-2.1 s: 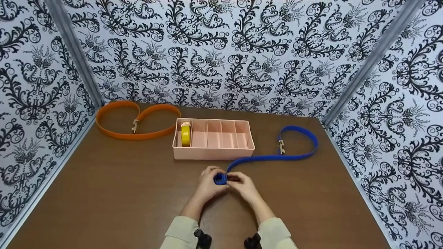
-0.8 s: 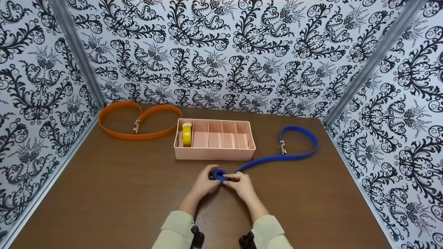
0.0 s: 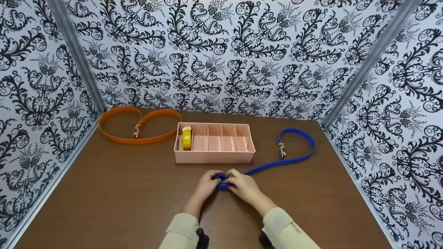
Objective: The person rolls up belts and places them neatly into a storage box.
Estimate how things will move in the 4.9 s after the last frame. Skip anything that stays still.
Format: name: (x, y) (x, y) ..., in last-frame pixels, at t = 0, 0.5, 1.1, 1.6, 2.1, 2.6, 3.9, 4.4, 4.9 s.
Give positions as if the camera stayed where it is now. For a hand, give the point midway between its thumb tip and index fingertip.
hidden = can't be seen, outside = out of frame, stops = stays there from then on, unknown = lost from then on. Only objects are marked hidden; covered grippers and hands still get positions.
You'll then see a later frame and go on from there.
blue belt: (267, 166) (264, 169) (263, 171) (263, 170) (261, 172) (260, 165) (262, 176) (263, 176) (258, 165)

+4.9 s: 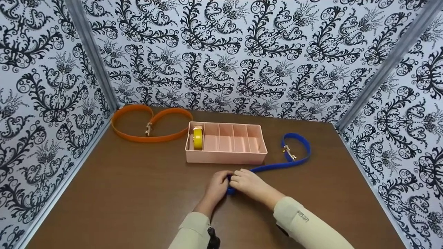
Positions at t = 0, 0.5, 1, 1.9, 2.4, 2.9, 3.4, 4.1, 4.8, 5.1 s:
blue belt: (270, 167) (269, 175) (268, 182) (237, 189) (234, 188) (232, 181) (233, 186) (236, 187) (229, 181) (229, 179)
right hand: (234, 185) (235, 187) (234, 179) (238, 192) (237, 189) (237, 188) (235, 189) (241, 189) (233, 186) (231, 183)

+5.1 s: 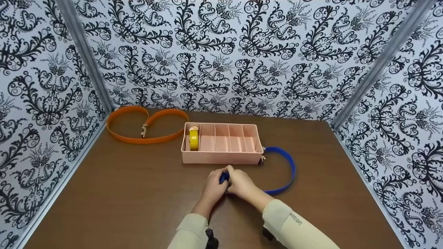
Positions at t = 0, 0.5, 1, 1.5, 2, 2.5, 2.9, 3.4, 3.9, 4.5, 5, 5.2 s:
blue belt: (225, 178) (232, 189) (231, 188) (227, 184) (229, 185) (232, 185) (232, 186) (229, 185) (233, 187) (229, 188) (230, 187) (233, 188)
right hand: (227, 182) (234, 191) (233, 191) (231, 191) (231, 191) (236, 188) (235, 191) (233, 194) (237, 191) (234, 195) stops

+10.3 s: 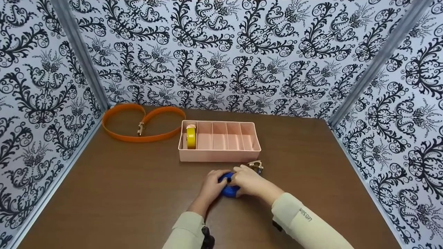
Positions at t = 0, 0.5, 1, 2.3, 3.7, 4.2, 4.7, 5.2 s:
blue belt: (229, 187) (228, 185) (231, 189) (234, 189) (232, 187) (237, 178) (241, 191) (231, 168)
left hand: (230, 176) (230, 176) (230, 177) (230, 177) (229, 175) (222, 179) (228, 189) (213, 170)
right hand: (235, 195) (230, 194) (236, 195) (235, 195) (229, 196) (230, 188) (232, 194) (246, 149)

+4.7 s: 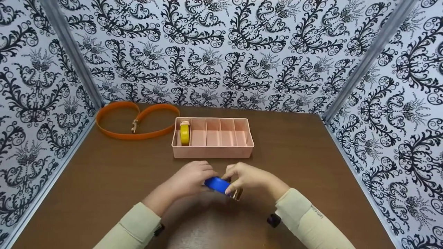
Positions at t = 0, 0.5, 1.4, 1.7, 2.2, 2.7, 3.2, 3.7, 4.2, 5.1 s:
blue belt: (219, 185) (208, 162) (187, 125) (192, 126) (196, 125) (198, 123) (199, 125) (211, 124) stops
pink divided storage box: (213, 138) (213, 138) (214, 141) (214, 141) (213, 141) (212, 141) (212, 141) (213, 142) (229, 138) (235, 137)
left hand: (219, 185) (205, 166) (191, 138) (194, 136) (199, 138) (201, 139) (200, 136) (190, 136) (173, 138) (166, 142)
right hand: (224, 190) (239, 145) (236, 160) (236, 160) (236, 160) (236, 161) (236, 160) (237, 161) (253, 155) (260, 150)

